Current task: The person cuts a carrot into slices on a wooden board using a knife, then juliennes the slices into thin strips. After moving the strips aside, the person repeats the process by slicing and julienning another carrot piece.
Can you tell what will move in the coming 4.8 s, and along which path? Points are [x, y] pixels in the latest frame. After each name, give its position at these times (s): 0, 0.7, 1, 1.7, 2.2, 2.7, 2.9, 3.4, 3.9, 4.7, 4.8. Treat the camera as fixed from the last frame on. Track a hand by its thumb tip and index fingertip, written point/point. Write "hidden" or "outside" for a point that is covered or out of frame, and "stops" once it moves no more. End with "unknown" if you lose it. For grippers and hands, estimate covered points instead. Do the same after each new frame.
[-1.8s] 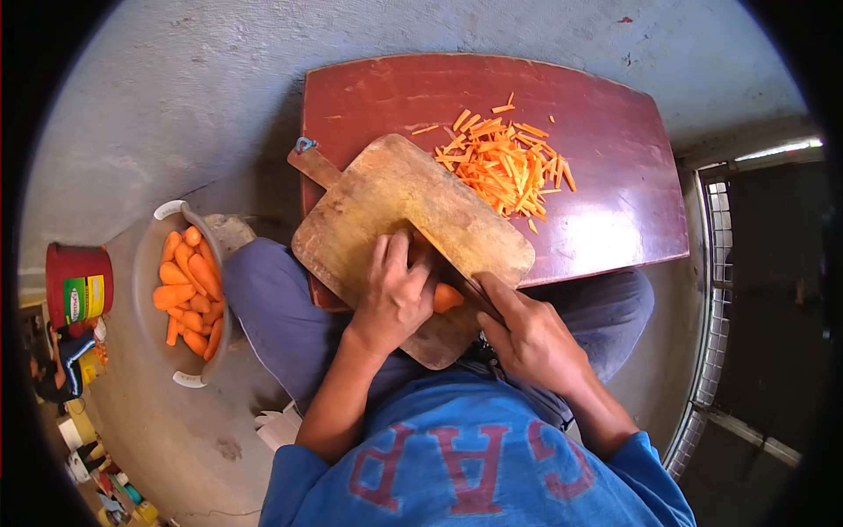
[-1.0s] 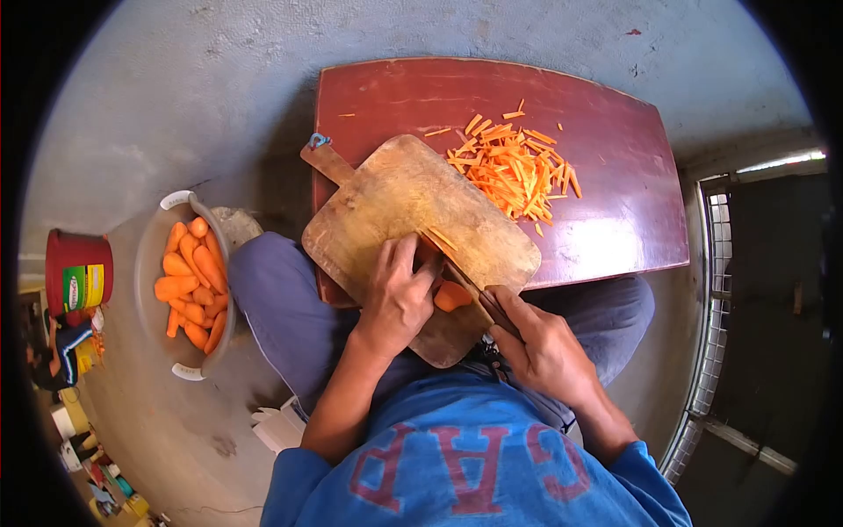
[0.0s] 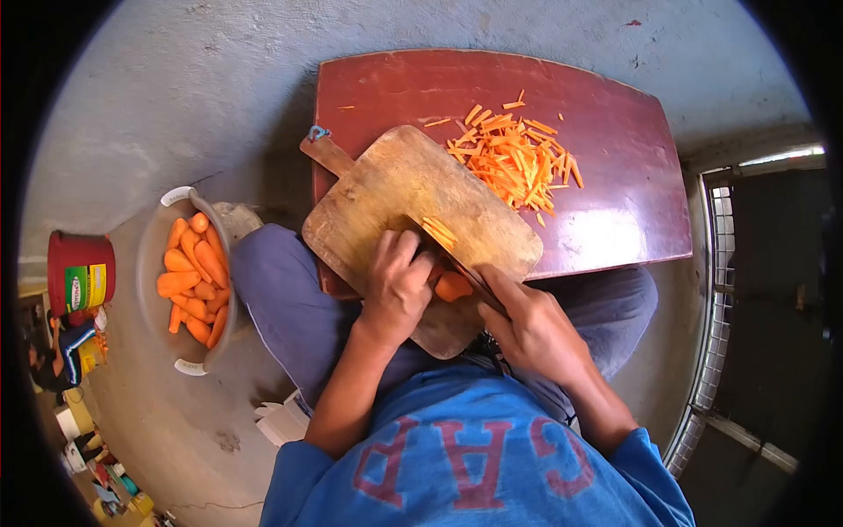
kitchen knife: [461, 267] [450, 261] [457, 265] [453, 254] [449, 250] [458, 262] [449, 247] [457, 264] [455, 268] [522, 207] [534, 195]
stack of long carrot slices: [435, 237] [434, 237] [435, 235] [438, 231] [437, 230] [435, 228] [439, 226] [436, 230] [436, 231] [497, 161] [494, 168]
left hand: [423, 269]/[435, 251] [421, 263]/[427, 252] [424, 262]/[427, 250] [421, 254]/[428, 237] [426, 257]/[427, 236] [424, 255]/[424, 241] [418, 247]/[421, 235] [410, 247]/[416, 237] [411, 247]/[418, 237] [415, 244]/[416, 240] [419, 245]/[417, 240]
right hand: [485, 315]/[479, 273] [478, 305]/[467, 262] [485, 307]/[477, 265] [483, 297]/[473, 254] [475, 294]/[465, 248] [483, 303]/[475, 262] [478, 288]/[468, 245] [485, 304]/[475, 262] [481, 309]/[474, 263] [533, 241]/[529, 222] [549, 227]/[547, 205]

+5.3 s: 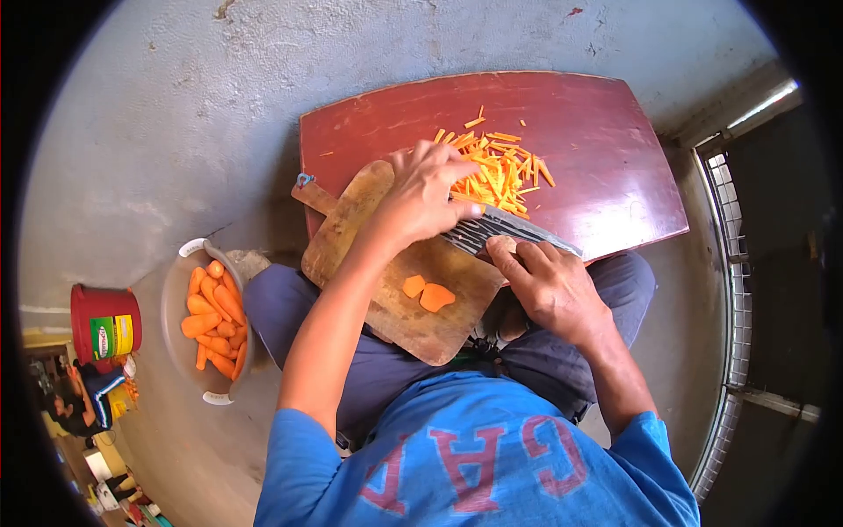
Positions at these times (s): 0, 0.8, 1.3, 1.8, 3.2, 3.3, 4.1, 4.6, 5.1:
kitchen knife: [503, 235] [487, 242] [462, 278] [446, 268] [433, 276] [429, 274] [427, 273] [430, 280] [417, 271]
larger carrot slice: [437, 298] [437, 298] [421, 260] [409, 249] stops
small carrot slice: [414, 286] [414, 286] [408, 253] [402, 247] hidden hidden hidden hidden hidden
left hand: [474, 214]/[470, 170] [428, 208]/[422, 181] [410, 274]/[409, 253] [411, 270]/[411, 255] [404, 283]/[411, 258] stops
right hand: [520, 279]/[495, 240] [515, 293]/[509, 252] [491, 322]/[488, 283] [473, 307]/[466, 269] [458, 318]/[451, 282] [455, 316]/[446, 278] [454, 317]/[446, 279] [455, 322]/[446, 283] [444, 314]/[435, 277]

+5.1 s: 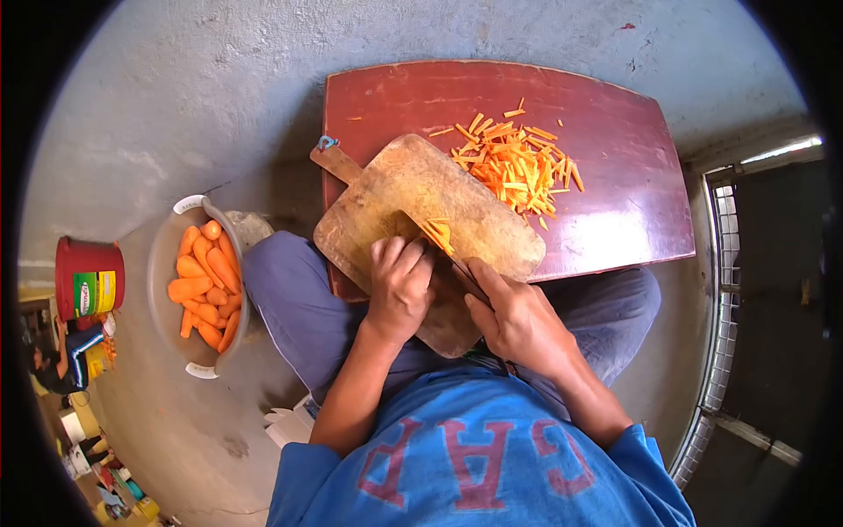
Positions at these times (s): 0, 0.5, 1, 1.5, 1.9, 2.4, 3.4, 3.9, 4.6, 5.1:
kitchen knife: [450, 260] [461, 272] [454, 267] [459, 278] [469, 268] [560, 200] [540, 235] [514, 225] [494, 230] [496, 238]
larger carrot slice: [437, 235] [439, 236] [439, 236] [440, 238] [460, 228] [525, 188] hidden hidden hidden hidden
thick peeled carrot: [190, 287] [190, 287] [190, 287] [190, 287] [190, 287] [190, 287] [190, 287] [190, 287] [190, 283] [221, 165]
left hand: [426, 273]/[434, 247] [427, 275]/[433, 248] [419, 268]/[422, 256] [419, 256]/[417, 257] [418, 254]/[409, 259] [443, 248]/[428, 246] [532, 192]/[527, 155] [339, 162]/[358, 139] [177, 276]/[160, 291] [216, 167]/[188, 149]
right hand: [474, 308]/[469, 268] [481, 317]/[479, 276] [475, 313]/[473, 273] [481, 324]/[480, 285] [495, 310]/[489, 271] [563, 224]/[565, 190] [556, 280]/[549, 247] [541, 273]/[539, 241] [524, 281]/[521, 248] [519, 293]/[514, 257]

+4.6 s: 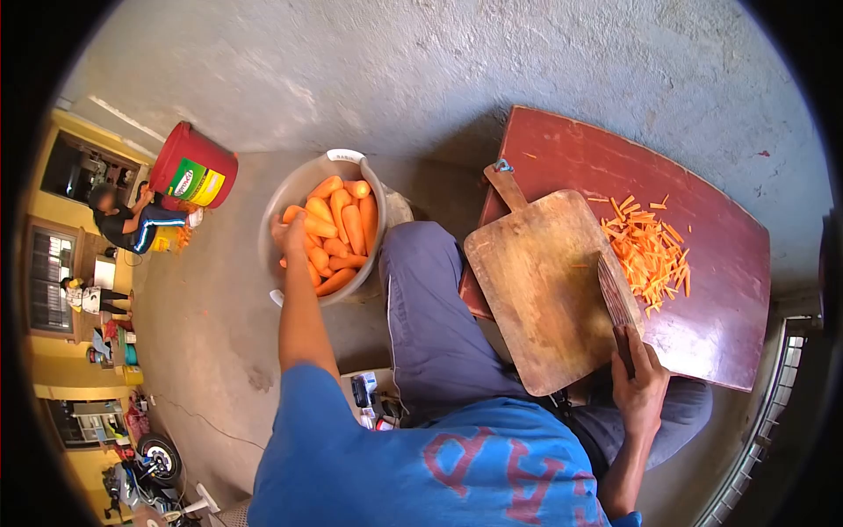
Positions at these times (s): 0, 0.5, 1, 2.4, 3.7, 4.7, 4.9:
kitchen knife: [615, 302] [613, 309] [628, 323] [589, 288] [618, 307] [619, 321] [618, 322]
thick peeled carrot: [308, 223] [415, 140] [568, 274] [567, 271] [557, 183] [546, 270] [546, 270]
tapered carrot tip piece: hidden hidden hidden [603, 261] [603, 261] [607, 240] [589, 175]
left hand: [300, 211]/[275, 215] [407, 140]/[383, 110] [555, 299]/[550, 268] [564, 283]/[566, 262] [562, 203]/[558, 167] [583, 240]/[592, 227] [571, 189]/[571, 171]
right hand: [620, 354]/[630, 325] [611, 362]/[621, 330] [620, 375]/[641, 340] [592, 335]/[602, 298] [611, 357]/[627, 325] [608, 369]/[626, 339] [607, 370]/[626, 340]

